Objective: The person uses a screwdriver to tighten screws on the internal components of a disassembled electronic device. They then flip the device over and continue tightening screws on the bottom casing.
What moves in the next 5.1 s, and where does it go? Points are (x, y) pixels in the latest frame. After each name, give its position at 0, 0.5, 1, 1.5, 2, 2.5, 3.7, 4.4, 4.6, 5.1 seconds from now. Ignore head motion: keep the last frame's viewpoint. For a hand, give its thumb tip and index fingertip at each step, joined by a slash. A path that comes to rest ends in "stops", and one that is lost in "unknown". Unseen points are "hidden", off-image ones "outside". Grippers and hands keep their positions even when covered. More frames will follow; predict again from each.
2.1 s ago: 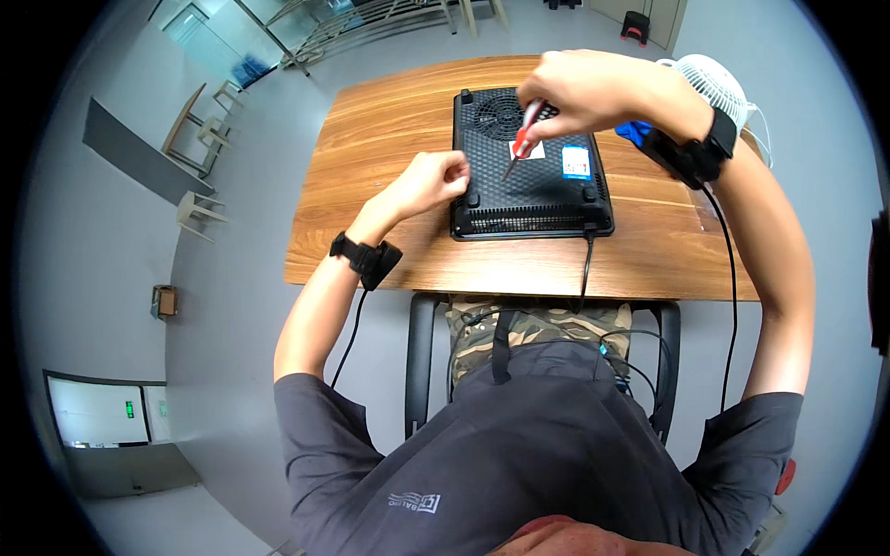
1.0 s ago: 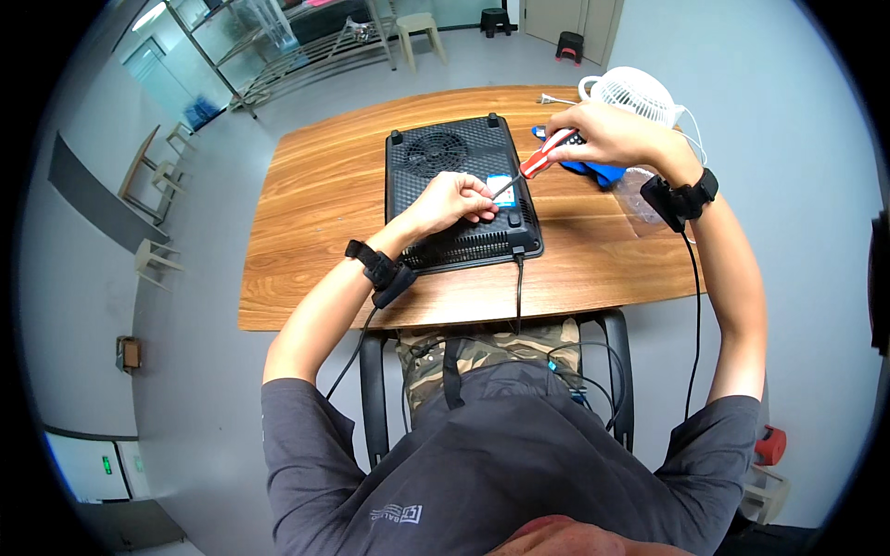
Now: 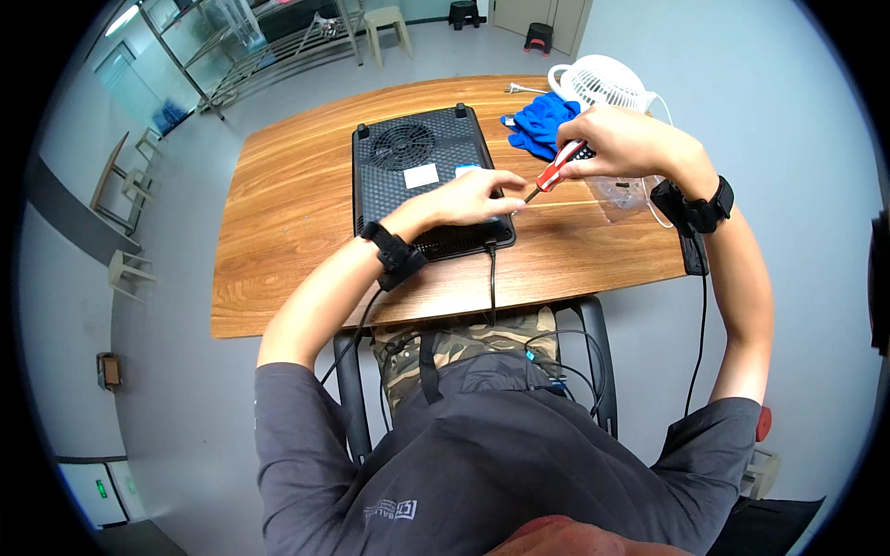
red and white flag-pattern screwdriver: (553, 172) (536, 188) (525, 189) (519, 192) (516, 201) (517, 194) (516, 190) (512, 204) stops
small silver screw: (516, 211) (509, 228) (506, 228) hidden hidden hidden hidden hidden hidden hidden
left hand: (519, 208)/(523, 183) (481, 237)/(498, 192) unknown
right hand: (565, 174)/(573, 156) (547, 195)/(554, 171) (532, 203)/(542, 175) (527, 203)/(530, 171) (513, 193)/(555, 180) (525, 189)/(525, 164) (515, 183)/(518, 155) (490, 188)/(521, 167) (486, 183)/(513, 160) (498, 189)/(521, 163)

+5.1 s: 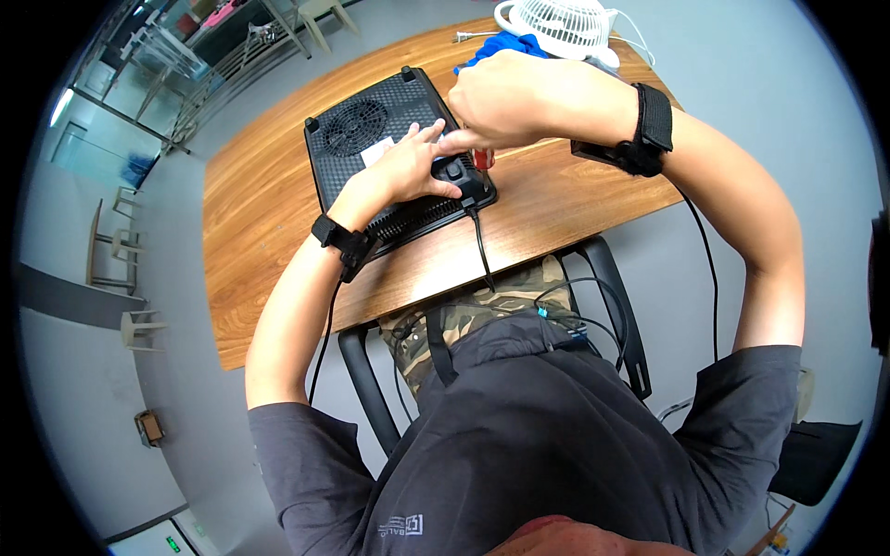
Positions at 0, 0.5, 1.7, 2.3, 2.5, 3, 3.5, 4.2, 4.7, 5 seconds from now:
right hand: (459, 146)/(479, 112) (439, 142)/(469, 117) (448, 133)/(486, 109) (472, 146)/(485, 115) (472, 131)/(508, 102) (477, 135)/(483, 104) (477, 149)/(485, 114) (457, 157)/(497, 119) (484, 130)/(477, 103) (475, 117)/(499, 88)

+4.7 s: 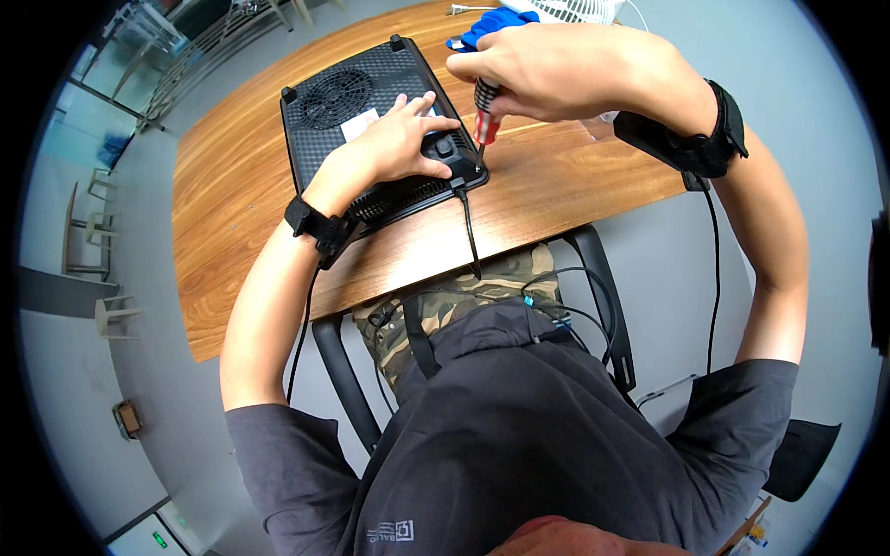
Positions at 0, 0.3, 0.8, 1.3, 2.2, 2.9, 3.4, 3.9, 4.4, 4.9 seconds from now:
red and white flag-pattern screwdriver: (485, 120) (492, 120) (495, 130) (478, 127) (490, 124) (488, 120) (470, 109) (494, 106) (503, 96) (531, 66)
small silver screw: hidden hidden hidden hidden hidden hidden hidden (476, 156) (478, 152) (494, 111)
right hand: (485, 105)/(478, 74) (475, 89)/(502, 61) (465, 95)/(502, 64) (435, 105)/(485, 81) (453, 105)/(495, 81) (481, 100)/(511, 90) (450, 87)/(493, 77) (486, 73)/(528, 68) (496, 63)/(538, 64) (531, 48)/(551, 49)

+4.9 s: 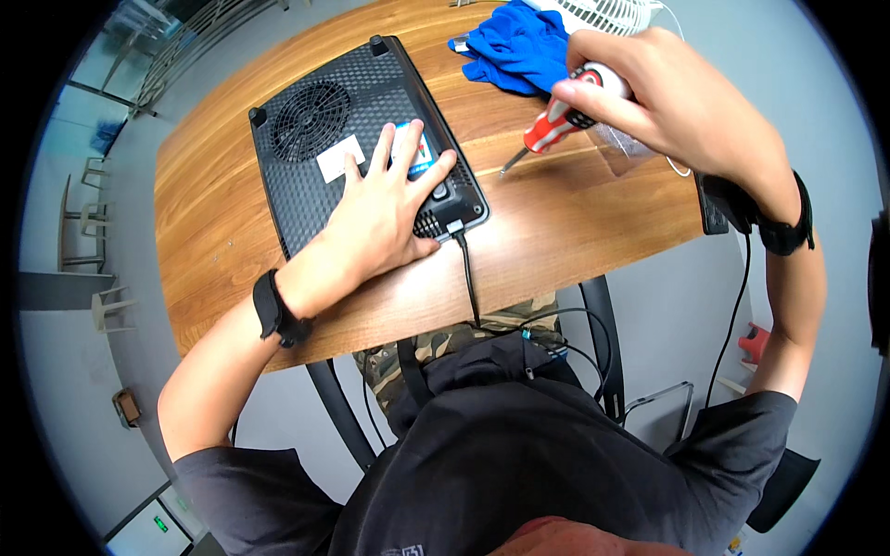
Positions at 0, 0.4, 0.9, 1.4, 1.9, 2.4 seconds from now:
red and white flag-pattern screwdriver: (560, 121) (555, 100) (511, 95) (506, 138) (479, 109) (479, 109)
small silver screw: (502, 172) (496, 147) (448, 88) hidden hidden hidden
right hand: (562, 90)/(585, 85) (571, 80)/(588, 79) (524, 113)/(530, 86) (517, 171)/(533, 135) (483, 202)/(441, 140) (484, 206)/(421, 146)

